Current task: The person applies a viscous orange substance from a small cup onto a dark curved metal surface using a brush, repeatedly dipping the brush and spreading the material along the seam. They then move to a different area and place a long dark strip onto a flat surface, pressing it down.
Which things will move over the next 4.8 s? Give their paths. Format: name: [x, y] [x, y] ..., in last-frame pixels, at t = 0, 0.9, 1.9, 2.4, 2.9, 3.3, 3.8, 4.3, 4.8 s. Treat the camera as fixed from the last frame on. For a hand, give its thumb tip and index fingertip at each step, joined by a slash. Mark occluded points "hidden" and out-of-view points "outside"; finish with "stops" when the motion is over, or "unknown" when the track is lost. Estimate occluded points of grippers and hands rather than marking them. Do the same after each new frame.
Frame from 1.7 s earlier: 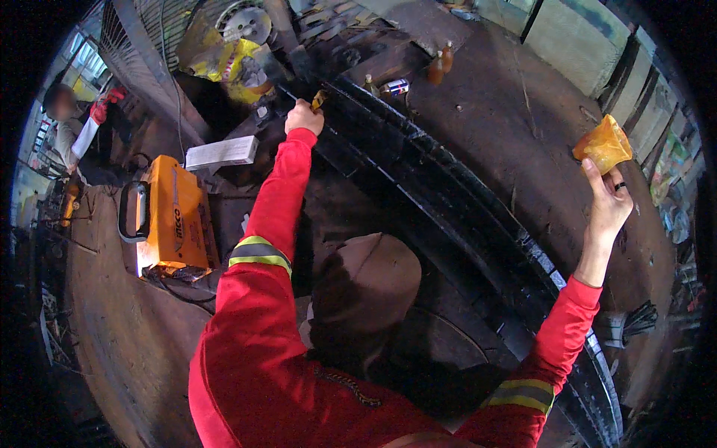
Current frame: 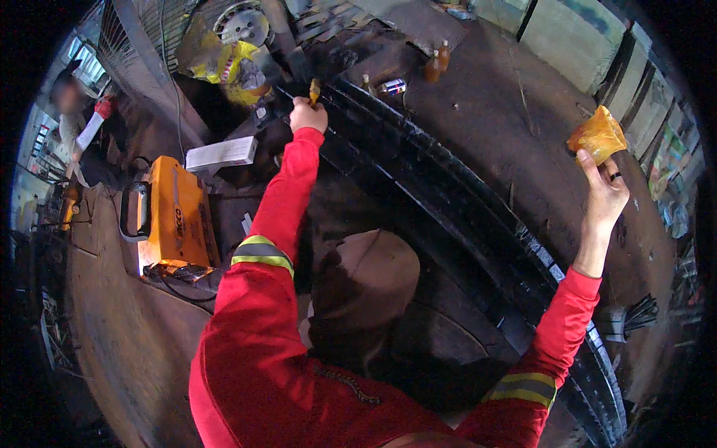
yellow-handled paintbrush: [314, 93] [320, 95] [344, 111] [337, 112] [310, 95] [327, 110] [317, 94] [292, 86] [292, 71]
small orange-stained plastic cup: [597, 137] [601, 139] [602, 137] [606, 138] [590, 134] [590, 131] [593, 135] [588, 135] [578, 132]
left hand: [320, 105]/[308, 104] [317, 108]/[308, 108] [338, 116]/[341, 120] [330, 125]/[319, 121] [315, 104]/[302, 99] [325, 124]/[316, 116] [301, 111]/[301, 109] [283, 89]/[283, 93] [293, 72]/[283, 77]
right hand: [584, 152]/[594, 147] [585, 153]/[597, 147] [587, 152]/[598, 148] [590, 152]/[602, 147] [577, 152]/[589, 143] [576, 149]/[589, 141] [578, 152]/[590, 144] [573, 151]/[586, 144] [566, 151]/[579, 142]

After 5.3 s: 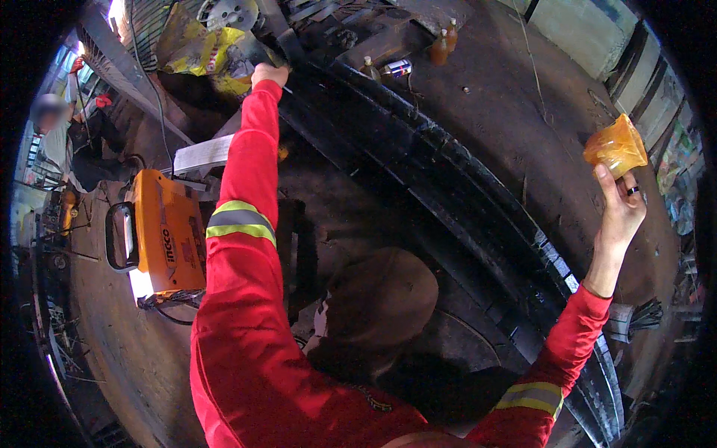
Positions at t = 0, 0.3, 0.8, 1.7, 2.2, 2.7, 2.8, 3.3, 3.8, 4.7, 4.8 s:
yellow-handled paintbrush: [286, 68] [280, 67] [287, 69] [283, 50] [282, 62] [285, 62] [291, 64] [279, 62] [293, 68] [319, 94] [323, 97]
small orange-stained plastic cup: [615, 147] [610, 145] [610, 145] [610, 146] [611, 143] [613, 145] [613, 145] [614, 145] [618, 146] [637, 151] [638, 151]
left hand: [287, 67]/[271, 72] [279, 64]/[265, 69] [279, 67]/[269, 71] [272, 52]/[260, 59] [288, 61]/[270, 63] [288, 63]/[269, 65] [291, 64]/[272, 66] [276, 60]/[264, 65] [292, 75]/[279, 74] [319, 103]/[305, 99] [323, 107]/[310, 102]
right hand: [601, 166]/[612, 156] [597, 165]/[608, 155] [594, 165]/[605, 155] [595, 165]/[607, 155] [597, 165]/[608, 154] [598, 164]/[608, 154] [599, 165]/[609, 155] [600, 164]/[610, 155] [603, 166]/[612, 157] [623, 169]/[632, 159] [624, 169]/[632, 159]

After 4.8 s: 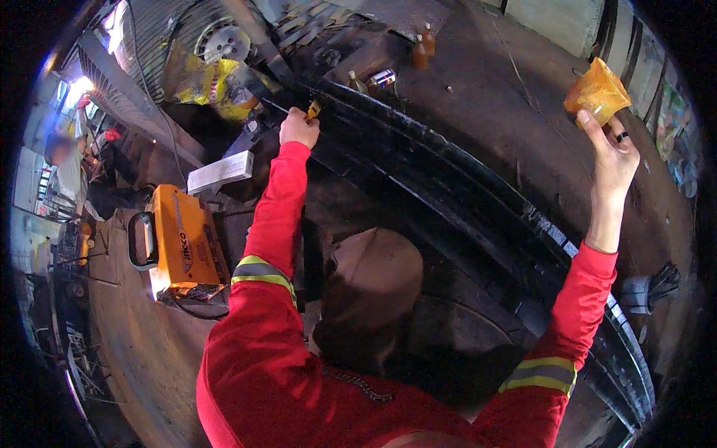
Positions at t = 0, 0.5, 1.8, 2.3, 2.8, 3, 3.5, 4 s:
yellow-handled paintbrush: [313, 111] [322, 117] [333, 119] [349, 124] [330, 135] [340, 127] [318, 107] [322, 84]
small orange-stained plastic cup: [596, 93] [602, 92] [608, 92] [613, 91] [616, 95] [616, 95] stops
left hand: [314, 119]/[302, 116] [316, 124]/[307, 125] [335, 133]/[325, 129] [349, 147]/[340, 140] [329, 149]/[320, 146] [334, 129]/[324, 128] [311, 118]/[303, 115] [311, 100]/[307, 97]
right hand: [585, 113]/[595, 104] [586, 111]/[597, 102] [595, 109]/[603, 101] [599, 111]/[607, 104] [603, 111]/[610, 105] unknown

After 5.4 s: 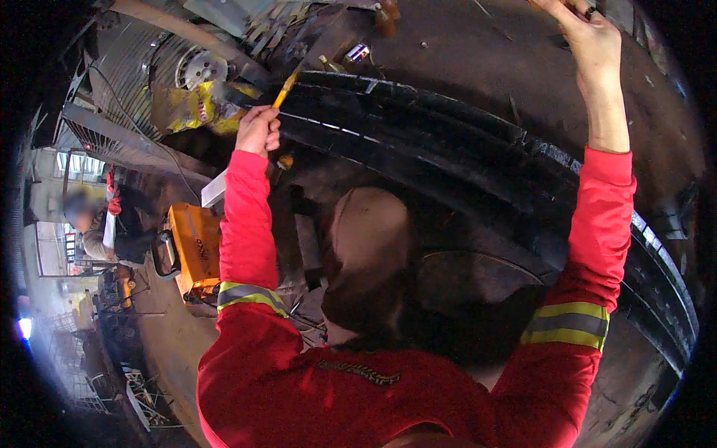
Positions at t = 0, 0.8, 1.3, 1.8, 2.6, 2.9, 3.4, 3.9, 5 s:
yellow-handled paintbrush: [286, 90] [285, 95] [291, 100] [284, 103] [311, 108] [286, 103] [282, 93] [256, 90] [243, 91]
small orange-stained plastic cup: [541, 3] hidden hidden hidden outside outside outside outside outside
left hand: [276, 108]/[274, 107] [276, 105]/[269, 103] [282, 104]/[273, 102] [279, 104]/[274, 98] [304, 124]/[300, 117] [285, 118]/[279, 117] [274, 104]/[268, 103] [253, 102]/[249, 96] [244, 99]/[239, 96]
right hand: outside outside outside outside outside [504, 6]/outside [507, 12]/[520, 2] [495, 20]/[509, 9] [481, 21]/[497, 8]

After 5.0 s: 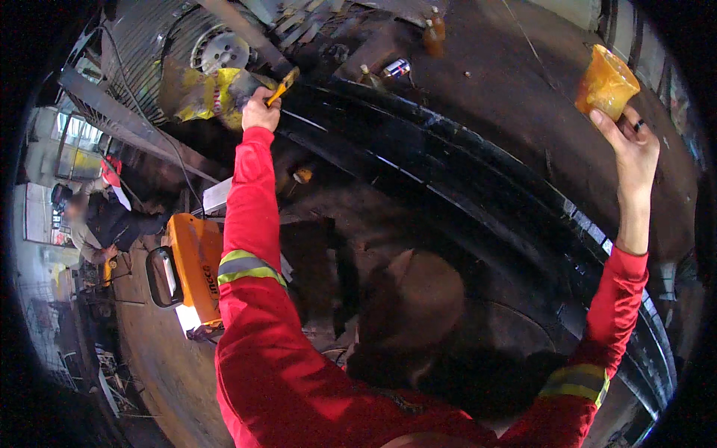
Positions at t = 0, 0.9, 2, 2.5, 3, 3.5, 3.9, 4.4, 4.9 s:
yellow-handled paintbrush: [281, 88] [467, 43] [469, 84] [473, 73] outside [367, 85] [382, 138] [379, 115] [394, 127]
small orange-stained plastic cup: [606, 83] [559, 107] [548, 103] [551, 98] [555, 99] [579, 90] [610, 91] [605, 98] [598, 101]
left hand: [282, 98]/[276, 93] [374, 60]/[389, 22] [403, 86]/[409, 77] [411, 88]/[415, 81] outside [329, 110]/[325, 97] [367, 137]/[360, 129] [367, 101]/[352, 94] [378, 117]/[368, 109]
right hand: [596, 112]/[605, 97] [559, 156]/[576, 111] [546, 146]/[561, 118] [548, 137]/[556, 117] [552, 135]/[557, 117] [570, 121]/[575, 104] [603, 116]/[608, 100] [602, 119]/[606, 101] [596, 121]/[601, 102]

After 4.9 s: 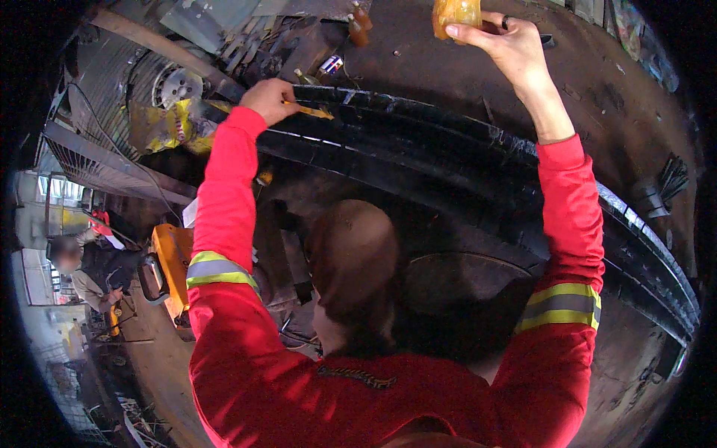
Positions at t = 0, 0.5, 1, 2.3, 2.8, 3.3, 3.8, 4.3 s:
yellow-handled paintbrush: [310, 111] [320, 111] [301, 96] [303, 129] [276, 114] [290, 113] [289, 117] [292, 123]
small orange-stained plastic cup: [457, 18] [451, 20] [449, 21] [444, 24] [446, 20] [443, 22] [434, 22] [432, 21]
left hand: [294, 106]/[286, 102] [307, 103]/[297, 97] [286, 89]/[275, 85] [291, 137]/[281, 137] [264, 114]/[258, 117] [273, 112]/[263, 114] [272, 121]/[263, 128] [286, 132]/[284, 135]
right hand: [453, 33]/[468, 19] [449, 36]/[465, 24] [449, 34]/[461, 23] [442, 41]/[456, 29] [445, 46]/[460, 32] [439, 48]/[455, 32] [433, 49]/[450, 33] [432, 48]/[448, 33]

